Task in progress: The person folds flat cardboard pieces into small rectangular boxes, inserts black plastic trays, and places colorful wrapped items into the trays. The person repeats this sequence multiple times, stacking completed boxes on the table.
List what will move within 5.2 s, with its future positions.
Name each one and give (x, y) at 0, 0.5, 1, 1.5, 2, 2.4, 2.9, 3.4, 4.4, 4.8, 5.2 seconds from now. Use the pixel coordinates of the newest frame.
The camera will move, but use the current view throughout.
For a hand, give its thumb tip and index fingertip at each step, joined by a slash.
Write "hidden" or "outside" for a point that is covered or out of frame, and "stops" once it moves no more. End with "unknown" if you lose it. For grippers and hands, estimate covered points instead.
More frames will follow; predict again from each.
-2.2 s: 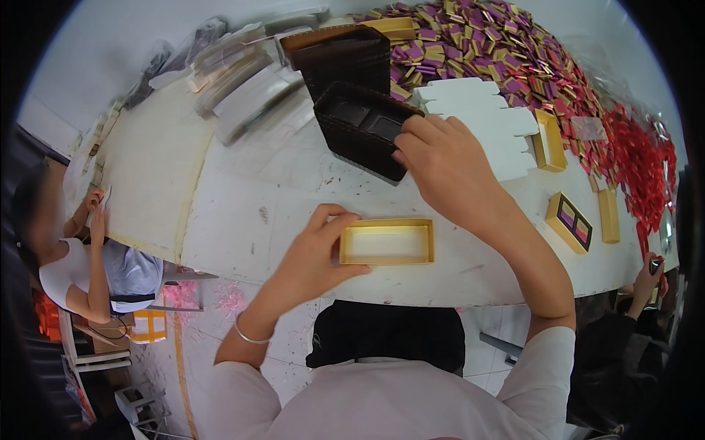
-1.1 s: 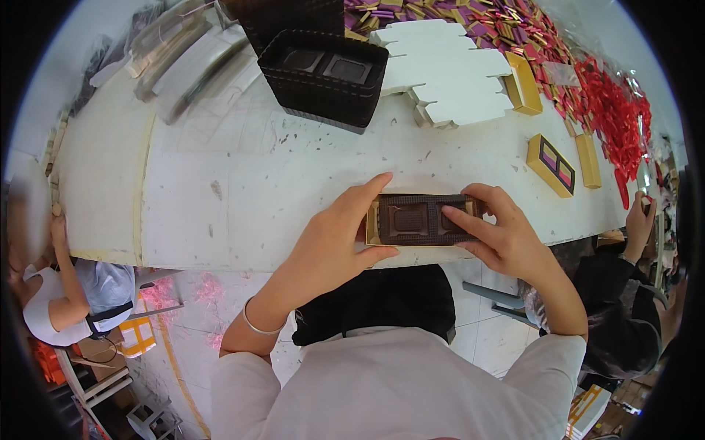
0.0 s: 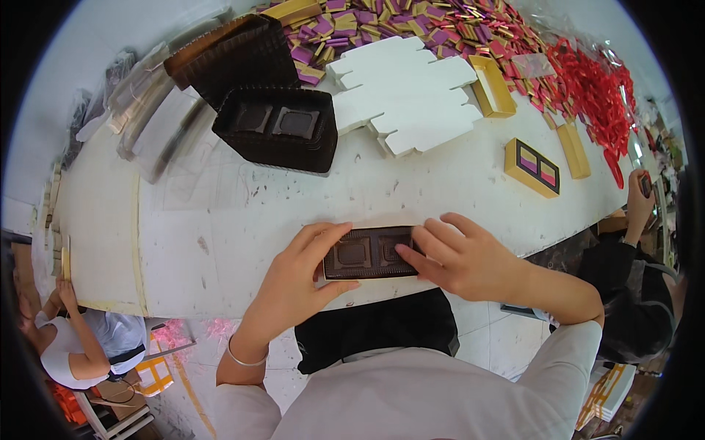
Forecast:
gold cardboard box: (371, 253) (384, 249) (385, 248) (385, 245) (385, 246) (388, 244) (385, 245) (387, 240) (386, 236) (390, 233) (528, 183)
dark plastic tray: (372, 252) (385, 248) (386, 247) (386, 243) (386, 244) (390, 242) (385, 244) (387, 239) (386, 235) (390, 231) (536, 181)
purple and gold wrapped chocolate: hidden hidden (371, 35) (374, 251) (377, 237) (374, 265) (363, 254) (365, 249) (370, 245) (372, 241) (528, 175)
pink and gold wrapped chocolate: hidden hidden hidden hidden hidden hidden hidden hidden (412, 230) (411, 225) (547, 189)
left hand: (353, 284)/(349, 226) (371, 285)/(350, 226) (369, 283)/(347, 226) (378, 277)/(354, 219) (379, 277)/(355, 222) (378, 277)/(355, 226) (373, 276)/(352, 224) (373, 276)/(357, 225) (380, 275)/(361, 220) (385, 273)/(367, 216) (223, 259)/(163, 233)
right hand: (422, 283)/(411, 252) (363, 46)/(362, 36) (377, 32)/(374, 39) (406, 248)/(382, 239) (394, 246)/(386, 228) (389, 274)/(384, 256) (380, 255)/(371, 249) (503, 76)/(507, 73) (424, 242)/(419, 226) (412, 251)/(419, 225) (538, 203)/(547, 180)

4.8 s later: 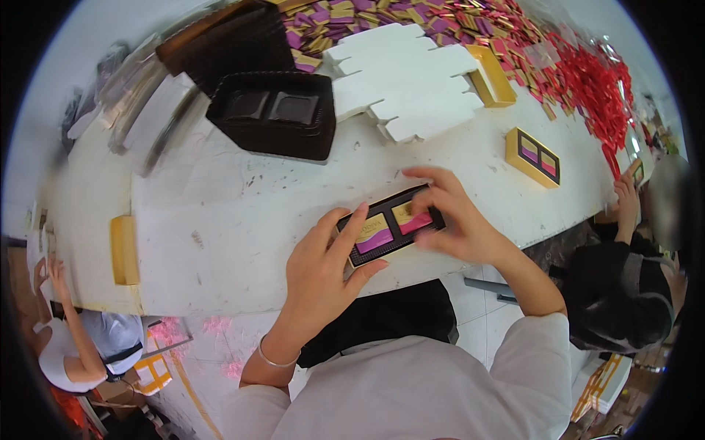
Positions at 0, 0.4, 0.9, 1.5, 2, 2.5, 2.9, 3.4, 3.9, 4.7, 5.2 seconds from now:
gold cardboard box: (391, 225) (529, 175) (541, 166) stops
dark plastic tray: (391, 223) (536, 174) (545, 164) stops
purple and gold wrapped chocolate: (372, 233) (529, 167) (530, 162) (532, 153) stops
pink and gold wrapped chocolate: (412, 217) (547, 183) (549, 177) (551, 170) stops
gold cardboard box: (123, 250) (123, 250) (212, 257) (253, 259) (379, 250) (388, 246) (386, 246) (389, 246) (402, 251) (386, 251) (380, 246)
gold cardboard box: (490, 76) (490, 76) (488, 76) (390, 170) (376, 171) stops
dark plastic tray: hidden hidden hidden (285, 98) (269, 97) (338, 75) (256, 96) (240, 28) (432, 248) (387, 248) (379, 244)
left hand: (386, 266)/(366, 208) (217, 254)/(155, 229) (211, 288)/(189, 249) (259, 287)/(224, 239) (368, 277)/(365, 216) (371, 272)/(361, 213) (370, 271)/(358, 214) (371, 271)/(361, 213) (382, 280)/(385, 219) (359, 280)/(367, 212) (361, 273)/(357, 209)
right hand: (413, 243)/(421, 217) (538, 196)/(547, 173) (490, 106)/(496, 99) (431, 209)/(432, 200) (311, 127)/(309, 114) (392, 93)/(407, 88) (294, 100)/(308, 90) (286, 48)/(306, 41) (451, 208)/(445, 212) (450, 268)/(431, 249) (430, 303)/(416, 239)

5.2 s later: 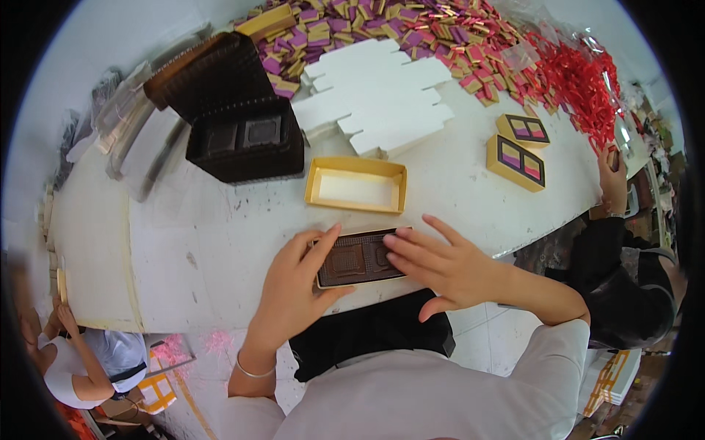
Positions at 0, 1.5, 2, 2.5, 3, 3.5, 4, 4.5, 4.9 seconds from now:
gold cardboard box: (363, 258) (210, 258) stops
gold cardboard box: (356, 185) (356, 185) (369, 231) (396, 248) (372, 248) (368, 250) (362, 248) (372, 252) (388, 255)
dark plastic tray: (363, 256) (206, 257) stops
dark plastic tray: (241, 131) (238, 121) (427, 205) (403, 248) (374, 246) (368, 248) (362, 247) (372, 251) (388, 254)
left hand: (348, 286)/(339, 225) (297, 264)/(270, 217) (353, 274)/(344, 234) (367, 274)/(353, 218) (358, 281)/(343, 222) (356, 286)/(346, 217) (356, 279)/(340, 221) (366, 283)/(341, 225) (371, 286)/(355, 228)
right hand: (417, 311)/(399, 250) (289, 138)/(290, 139) (464, 154)/(453, 173) (425, 266)/(412, 223) (421, 270)/(394, 244) (427, 261)/(402, 242) (416, 287)/(398, 235) (403, 279)/(389, 225) (421, 218)/(417, 210)

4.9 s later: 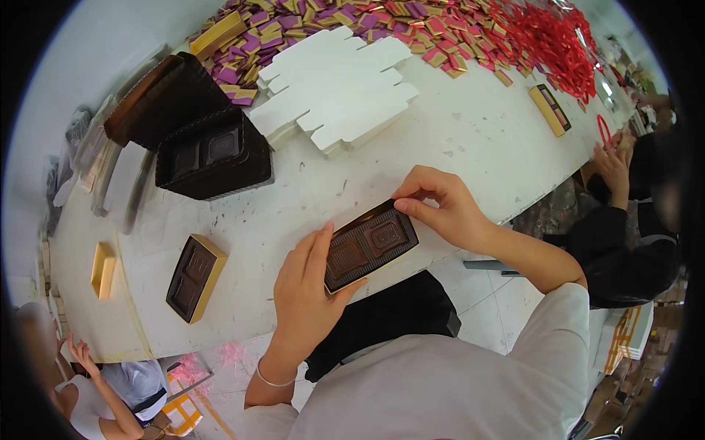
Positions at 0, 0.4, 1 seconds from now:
gold cardboard box: (369, 246) (369, 244) (398, 218)
dark plastic tray: (369, 245) (369, 243) (398, 216)
left hand: (358, 280)/(330, 224) (360, 276)/(335, 231) (379, 269)/(342, 212)
right hand: (398, 203)/(393, 196) (392, 227)/(379, 192) (438, 56)/(434, 47)

